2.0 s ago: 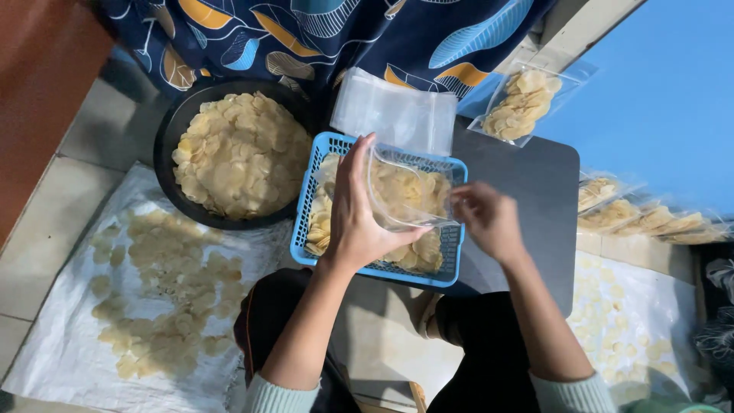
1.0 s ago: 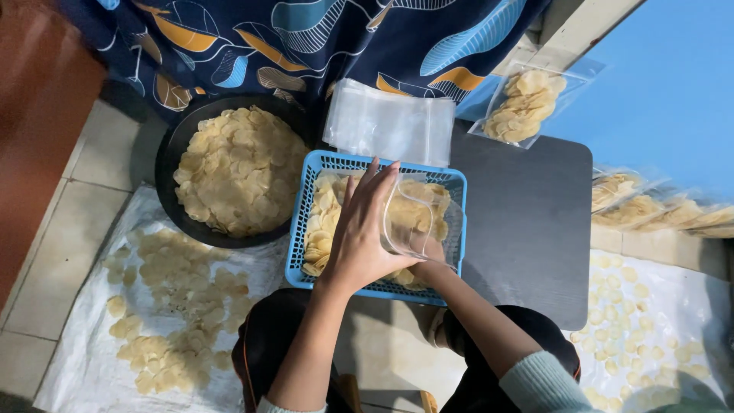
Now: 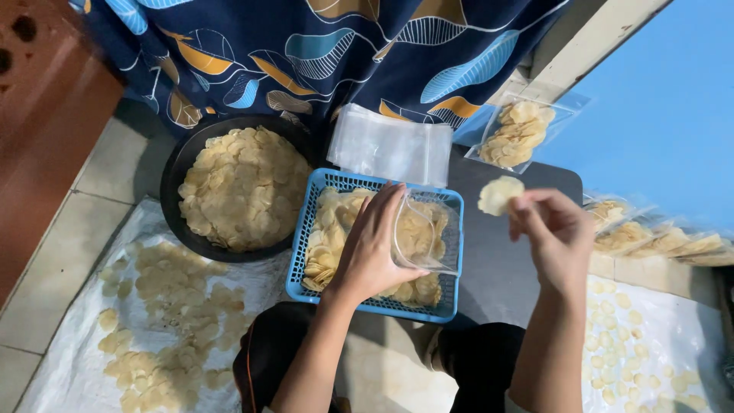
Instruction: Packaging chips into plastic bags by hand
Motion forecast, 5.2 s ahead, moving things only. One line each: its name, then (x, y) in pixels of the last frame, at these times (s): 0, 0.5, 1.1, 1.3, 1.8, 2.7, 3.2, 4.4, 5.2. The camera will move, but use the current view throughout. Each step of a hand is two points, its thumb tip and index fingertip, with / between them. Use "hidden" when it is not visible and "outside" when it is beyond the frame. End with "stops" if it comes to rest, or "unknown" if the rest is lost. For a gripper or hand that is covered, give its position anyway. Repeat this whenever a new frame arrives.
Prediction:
clear zip bag of chips: (411, 232) (423, 229) (399, 217) (398, 215) (398, 217) (416, 227) (406, 219) (396, 218) (404, 222)
left hand: (422, 272)/(403, 188) (437, 274)/(413, 183) (423, 256)/(365, 162) (422, 256)/(369, 162) (415, 260)/(372, 164) (426, 274)/(399, 179) (426, 266)/(377, 168) (418, 257)/(367, 163) (409, 263)/(392, 175)
right hand: (514, 197)/(518, 193) (447, 236)/(432, 229) (409, 250)/(412, 246) (401, 252)/(402, 246) (400, 254)/(399, 244) (436, 221)/(433, 215) (441, 224)/(442, 217) (401, 234)/(410, 228) (451, 198)/(462, 178)

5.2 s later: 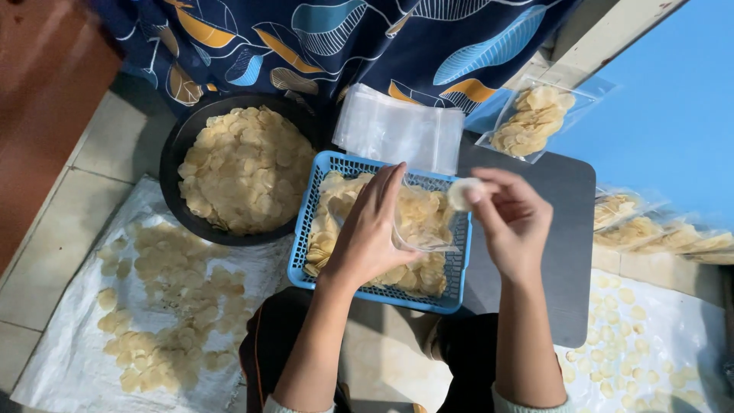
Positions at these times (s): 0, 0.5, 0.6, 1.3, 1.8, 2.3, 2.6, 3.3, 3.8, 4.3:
clear zip bag of chips: (413, 213) (406, 209) (404, 208) (400, 206) (405, 212) (402, 210) (397, 206) (397, 206) (401, 208) (409, 214)
pale yellow chip: hidden hidden hidden hidden hidden hidden hidden hidden (453, 190) (431, 220)
left hand: (416, 255)/(402, 163) (412, 251)/(392, 158) (412, 252)/(391, 159) (409, 248)/(385, 156) (411, 250)/(391, 157) (406, 251)/(385, 157) (404, 248)/(378, 154) (409, 248)/(380, 156) (407, 252)/(386, 157) (416, 260)/(398, 163)
right hand: (463, 189)/(476, 168) (446, 195)/(440, 186) (429, 211)/(430, 200) (439, 197)/(450, 193) (490, 167)/(488, 157) (466, 175)/(454, 163) (442, 202)/(439, 190) (415, 226)/(420, 213) (450, 185)/(456, 178) (428, 199)/(430, 185)

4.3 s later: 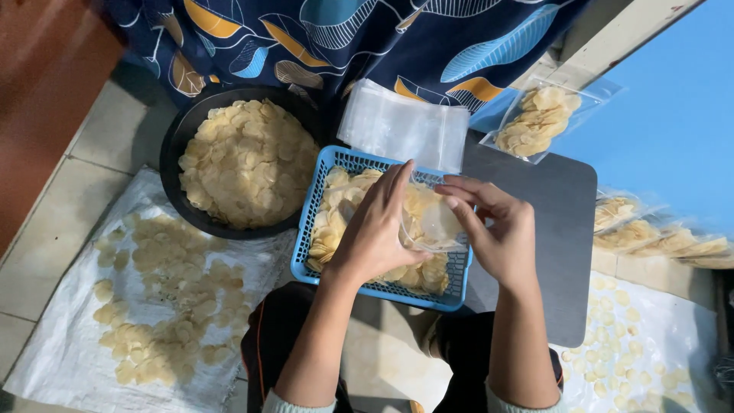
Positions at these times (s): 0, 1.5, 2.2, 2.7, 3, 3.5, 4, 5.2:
clear zip bag of chips: (419, 213) (403, 198) (421, 209) (419, 208) (418, 205) (413, 203) (411, 204) (435, 220)
left hand: (423, 259)/(410, 161) (424, 233)/(385, 138) (432, 256)/(412, 151) (431, 253)/(401, 147) (430, 248)/(400, 144) (426, 244)/(394, 141) (425, 244)/(390, 144) (441, 267)/(429, 165)
right hand: (440, 198)/(442, 185) (422, 245)/(430, 227) (481, 193)/(486, 203) (478, 202)/(474, 194) (430, 244)/(427, 225) (413, 233)/(415, 217) (414, 228)/(418, 214) (475, 236)/(473, 177)

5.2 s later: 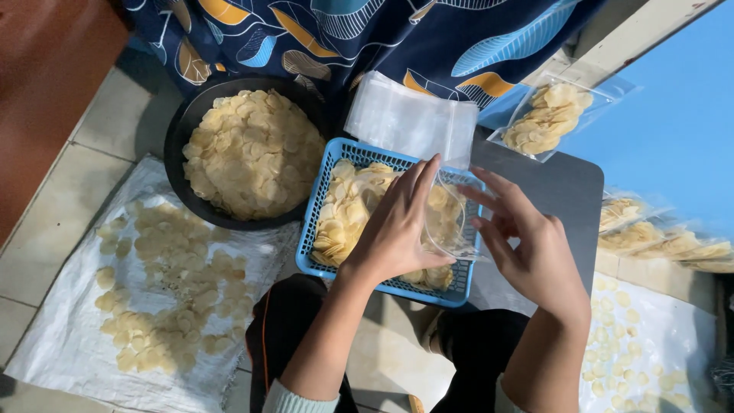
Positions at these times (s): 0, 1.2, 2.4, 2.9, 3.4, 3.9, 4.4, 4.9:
clear zip bag of chips: (438, 213) (471, 193) (454, 221) (452, 223) (458, 223) (456, 228) (455, 226) (462, 226)
left hand: (443, 260)/(434, 157) (428, 188)/(395, 175) (414, 211)/(396, 187) (406, 207)/(396, 196) (420, 223)/(399, 188) (410, 206)/(407, 194) (414, 210)/(402, 193) (421, 211)/(409, 187)
right hand: (479, 229)/(479, 170) (548, 215)/(532, 203) (482, 237)/(483, 203) (500, 247)/(489, 215) (517, 260)/(506, 246) (497, 275)/(466, 252) (497, 272)/(459, 238) (506, 258)/(491, 226)

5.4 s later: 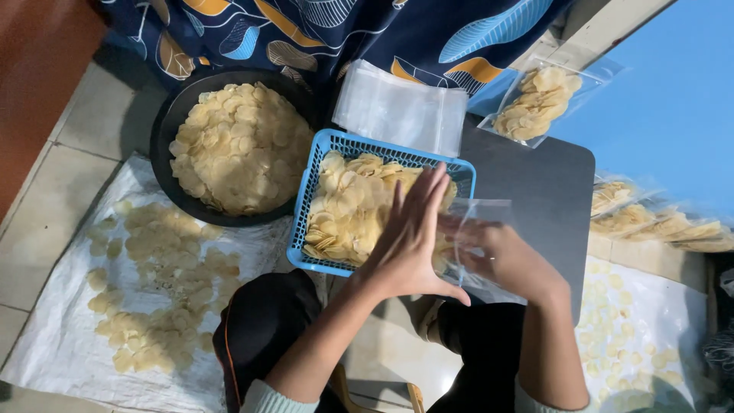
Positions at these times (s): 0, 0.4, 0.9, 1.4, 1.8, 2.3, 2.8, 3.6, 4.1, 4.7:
clear zip bag of chips: (447, 229) (435, 225) (406, 194) (387, 195) (389, 192) (417, 203) (425, 206) (384, 182) (389, 186) (390, 189)
left hand: (470, 305)/(444, 176) (455, 276)/(451, 177) (421, 226)/(385, 146) (409, 229)/(371, 141) (406, 228)/(375, 139) (420, 244)/(410, 154) (434, 251)/(423, 157) (408, 216)/(359, 124) (410, 219)/(365, 127) (414, 222)/(366, 126)
right hand: (466, 264)/(454, 250) (449, 235)/(435, 236) (524, 183)/(516, 173) (395, 235)/(395, 216) (407, 213)/(412, 208) (476, 191)/(492, 173) (447, 199)/(450, 181) (378, 236)/(384, 226) (367, 237)/(376, 233) (410, 222)/(423, 210)

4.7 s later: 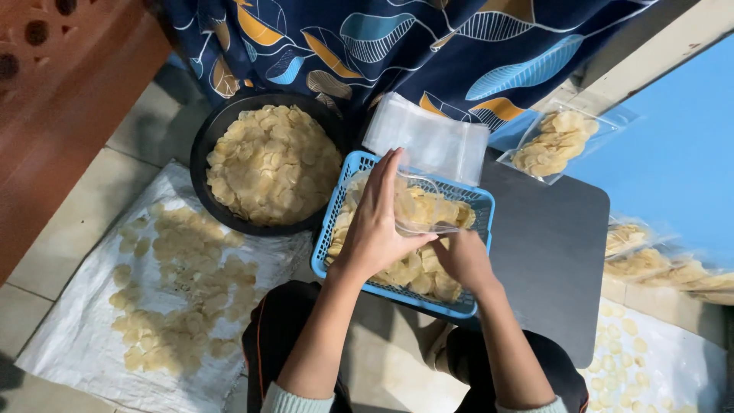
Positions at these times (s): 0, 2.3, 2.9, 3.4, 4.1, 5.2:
clear zip bag of chips: (416, 203) (436, 215) (429, 206) (432, 206) (446, 209) (433, 211)
left hand: (435, 236)/(400, 146) (446, 252)/(425, 163) (441, 240)/(412, 154) (440, 234)/(418, 150) (458, 239)/(435, 153) (437, 238)/(424, 156)
right hand: (426, 242)/(439, 232) (627, 381)/(646, 389) (390, 275)/(388, 268) (387, 271)/(384, 267) (405, 261)/(402, 258) (491, 247)/(493, 237)

